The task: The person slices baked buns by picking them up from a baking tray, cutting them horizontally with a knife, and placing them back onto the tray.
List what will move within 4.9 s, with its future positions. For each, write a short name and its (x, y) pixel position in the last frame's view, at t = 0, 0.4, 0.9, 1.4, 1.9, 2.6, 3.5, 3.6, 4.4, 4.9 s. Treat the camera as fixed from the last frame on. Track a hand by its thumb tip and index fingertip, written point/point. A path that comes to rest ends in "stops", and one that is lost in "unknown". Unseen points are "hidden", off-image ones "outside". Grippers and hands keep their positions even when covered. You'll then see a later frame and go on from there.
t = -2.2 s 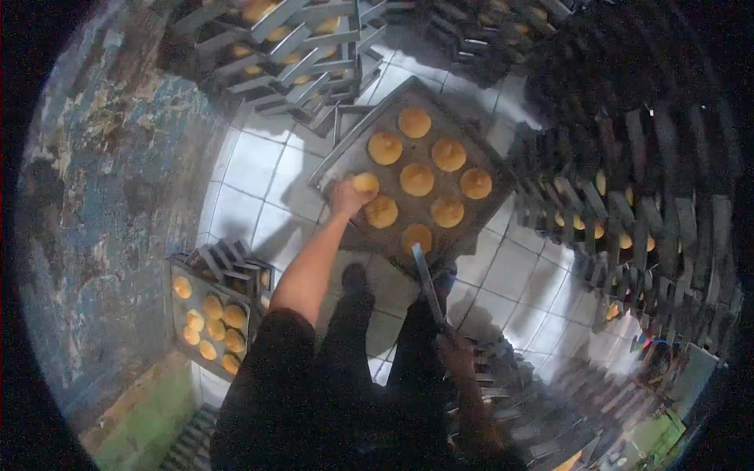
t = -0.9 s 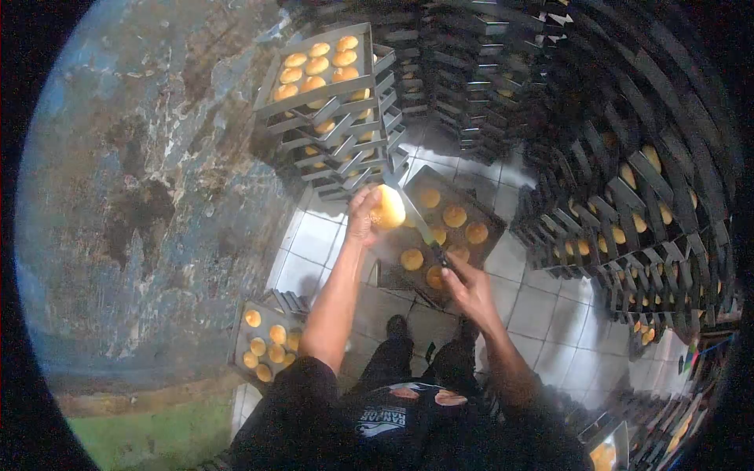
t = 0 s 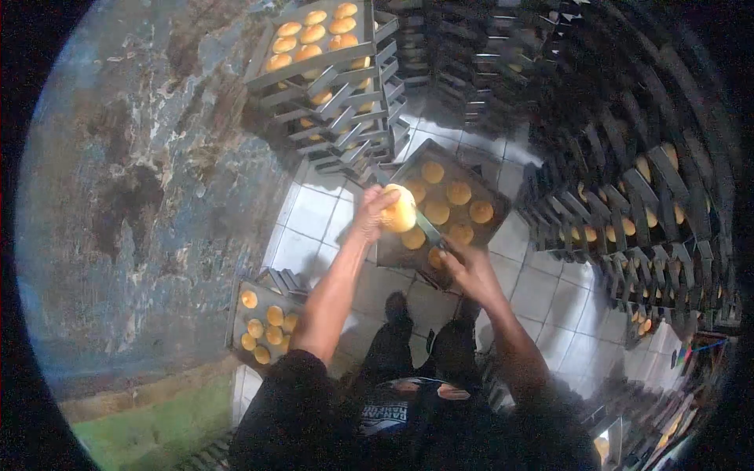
long knife with black handle: (429, 230) (422, 229) (403, 222) (441, 297) (472, 304) (446, 194) (458, 199) (461, 216) (464, 234) (454, 262)
round golden bun: (437, 257) (437, 257) (437, 257) (437, 257) (443, 258) (415, 193) (438, 207) (428, 200) (440, 215) (437, 232)
left hand: (397, 194)/(400, 190) (394, 194)/(394, 192) (394, 197)/(394, 200) (388, 202)/(386, 203) (450, 259)/(446, 248) (402, 181)/(409, 175) (438, 196)/(438, 185) (426, 187)/(428, 178) (441, 200)/(441, 195) (435, 215)/(437, 213)
right hand: (445, 255)/(447, 236) (433, 252)/(434, 234) (410, 243)/(416, 232) (451, 327)/(454, 323) (474, 328)/(477, 321) (464, 247)/(470, 232) (479, 244)/(480, 228) (486, 260)/(487, 247) (481, 265)/(482, 252) (468, 290)/(470, 282)

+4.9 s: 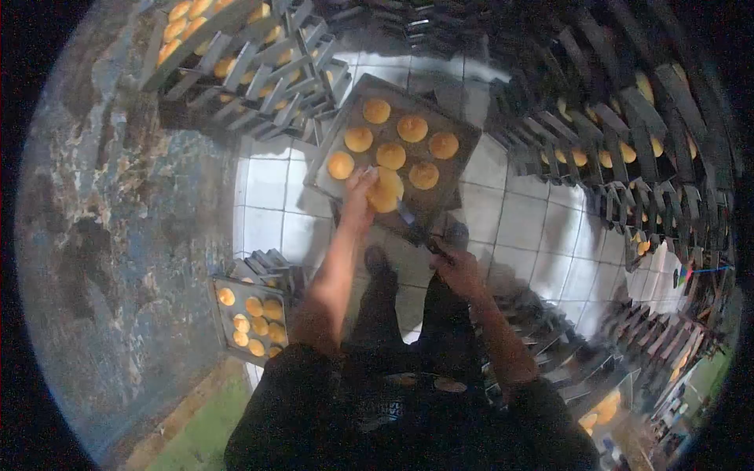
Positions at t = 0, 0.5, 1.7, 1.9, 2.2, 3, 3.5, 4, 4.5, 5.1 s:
long knife with black handle: (412, 224) (454, 262) (330, 141) (333, 163) (335, 156) (374, 141) (389, 164) (428, 202) (431, 202) (481, 270)
round golden bun: (384, 190) (408, 210) stops
round golden bun: (423, 175) (423, 175) (295, 141) (278, 148) (305, 155) (364, 167) (371, 172) (369, 167) (395, 169) (426, 185)
left hand: (374, 172)/(378, 167) (407, 199)/(403, 197) (260, 140)/(282, 120) (249, 148)/(267, 125) (285, 152)/(286, 129) (347, 159)/(341, 131) (362, 165)/(360, 137) (366, 158)/(364, 127) (394, 159)/(392, 139) (423, 170)/(423, 171)
right hand: (435, 258)/(437, 245) (465, 291)/(466, 284) (375, 210)/(384, 173) (383, 232)/(390, 193) (380, 224)/(389, 179) (434, 224)/(440, 189) (436, 225)/(437, 190) (461, 248)/(461, 217) (463, 241)/(462, 218) (495, 304)/(494, 299)

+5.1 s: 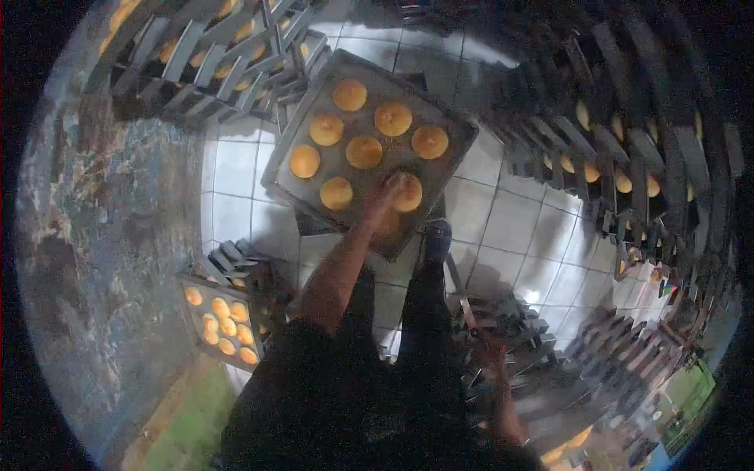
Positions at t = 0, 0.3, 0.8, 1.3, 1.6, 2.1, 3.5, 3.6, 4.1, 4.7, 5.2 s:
long knife with black handle: (462, 297) (458, 289) (458, 257) (224, 297) (206, 299) (250, 324) (359, 307) (348, 276) (332, 200) (438, 276) (425, 246)
round golden bun: (364, 152) (366, 151) (372, 151) (179, 208) (213, 250) (225, 261) (289, 249) (321, 246) (349, 209) (357, 163) (357, 163)
left hand: (400, 178)/(401, 176) (360, 150)/(344, 145) (374, 156)/(357, 144) (117, 233)/(152, 182) (152, 275)/(170, 227) (174, 279)/(179, 225) (262, 252)/(276, 220) (298, 251)/(311, 221) (327, 196)/(335, 187) (313, 128)/(308, 123) (342, 135)/(326, 126)
right hand: (473, 338)/(472, 330) (469, 335)/(468, 325) (459, 302)/(462, 281) (323, 392)/(332, 339) (306, 395)/(316, 332) (351, 410)/(360, 343) (413, 360)/(411, 320) (389, 321)/(388, 283) (378, 269)/(380, 242) (451, 323)/(449, 323) (439, 304)/(443, 295)

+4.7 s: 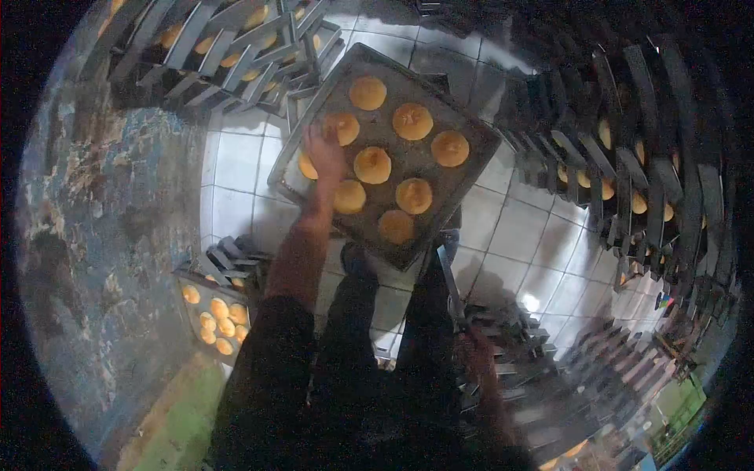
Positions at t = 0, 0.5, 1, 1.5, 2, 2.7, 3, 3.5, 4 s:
long knife with black handle: (451, 288) (445, 261) (260, 301) (253, 403) (300, 431) (362, 398) (358, 356) (367, 282) (422, 266)
round golden bun: (342, 128) (353, 139) (185, 220) (215, 330) (237, 371) (293, 334) (254, 306) (303, 234) (333, 151)
left hand: (328, 127)/(322, 121) (361, 137)/(342, 126) (126, 213)/(169, 172) (148, 322)/(167, 257) (169, 371)/(185, 294) (242, 319)/(268, 272) (197, 275)/(222, 248) (252, 200)/(287, 192) (308, 130)/(324, 133)
right hand: (462, 337)/(460, 337) (456, 322)/(460, 312) (368, 409)/(368, 360) (371, 470)/(373, 415) outside/(399, 424) (403, 442)/(407, 394) (419, 419)/(418, 386) (404, 337)/(407, 317) (435, 320)/(443, 307)

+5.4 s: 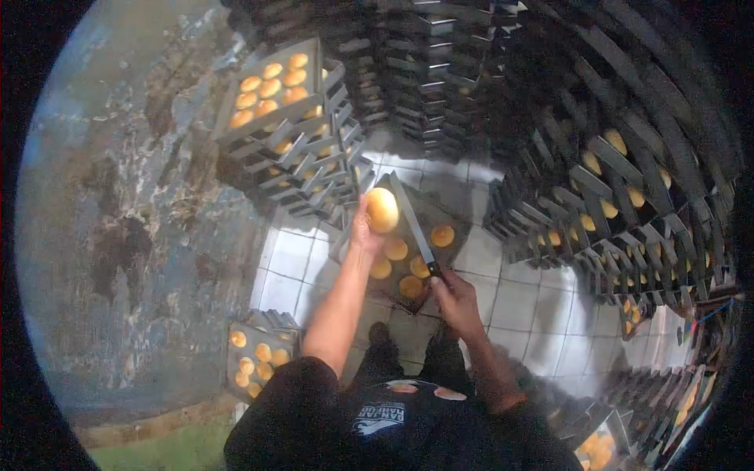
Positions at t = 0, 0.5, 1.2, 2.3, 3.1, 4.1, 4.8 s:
long knife with black handle: (416, 231) (411, 242) (411, 238) (404, 219) (430, 276) (476, 263) (383, 228)
round golden bun: (381, 210) (379, 213) (381, 214) (405, 227) (407, 219) (409, 229) (409, 229)
round golden bun: (442, 235) (442, 235) (442, 235) (442, 235) (442, 235) (439, 229) (350, 201)
left hand: (359, 195)/(379, 195) (362, 198)/(376, 195) (370, 195)/(378, 194) (403, 211)/(404, 209) (396, 205)/(407, 207) (442, 227)/(441, 223) (326, 187)/(345, 184)
right hand: (435, 281)/(436, 266) (429, 288)/(431, 270) (429, 280)/(429, 274) (425, 259)/(427, 252) (443, 317)/(444, 311) (481, 300)/(480, 295) (409, 283)/(411, 269)

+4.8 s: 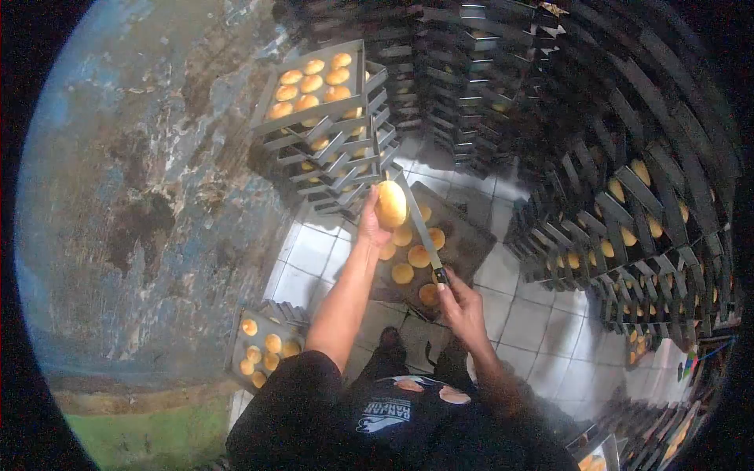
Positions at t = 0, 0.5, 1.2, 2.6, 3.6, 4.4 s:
long knife with black handle: (423, 233) (425, 246) (441, 245) (456, 277) (473, 301) (413, 238)
round golden bun: (391, 204) (391, 212) (421, 229) (446, 235) (462, 249) (462, 249)
round golden bun: (423, 213) (423, 213) (423, 213) (423, 213) (428, 214) (377, 202)
left hand: (370, 187)/(387, 187) (378, 193)/(391, 192) (419, 214)/(423, 211) (438, 221)/(445, 223) (434, 212)/(428, 209) (357, 186)/(374, 186)
right hand: (442, 288)/(444, 275) (444, 295)/(447, 276) (448, 268)/(449, 256) (462, 309)/(464, 305) (480, 332)/(482, 336) (431, 287)/(435, 270)

